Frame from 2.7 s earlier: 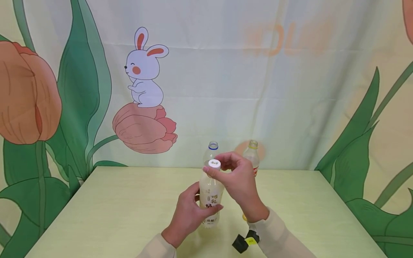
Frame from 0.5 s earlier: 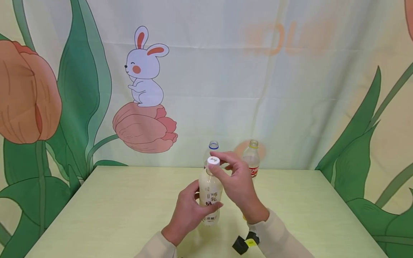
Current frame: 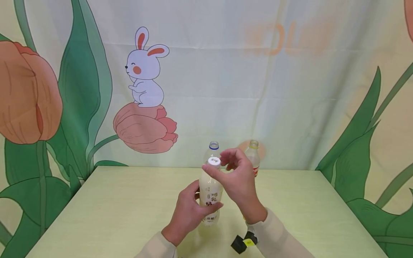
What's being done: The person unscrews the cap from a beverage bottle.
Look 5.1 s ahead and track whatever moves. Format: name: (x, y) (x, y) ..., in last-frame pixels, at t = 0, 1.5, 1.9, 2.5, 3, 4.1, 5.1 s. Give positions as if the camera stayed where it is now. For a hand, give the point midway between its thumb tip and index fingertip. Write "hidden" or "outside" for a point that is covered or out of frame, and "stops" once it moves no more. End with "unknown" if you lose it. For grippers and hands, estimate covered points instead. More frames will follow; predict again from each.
cream milk tea bottle: (210, 196) (203, 192) (193, 182) (178, 170) stops
white bottle cap: (214, 162) (213, 158) (207, 165) (187, 191) (175, 206) (171, 209) (171, 209)
left hand: (212, 186) (204, 183) (195, 176) (181, 167) stops
right hand: (207, 158) (205, 155) (200, 161) (182, 185) (172, 198) (170, 202) (170, 202)

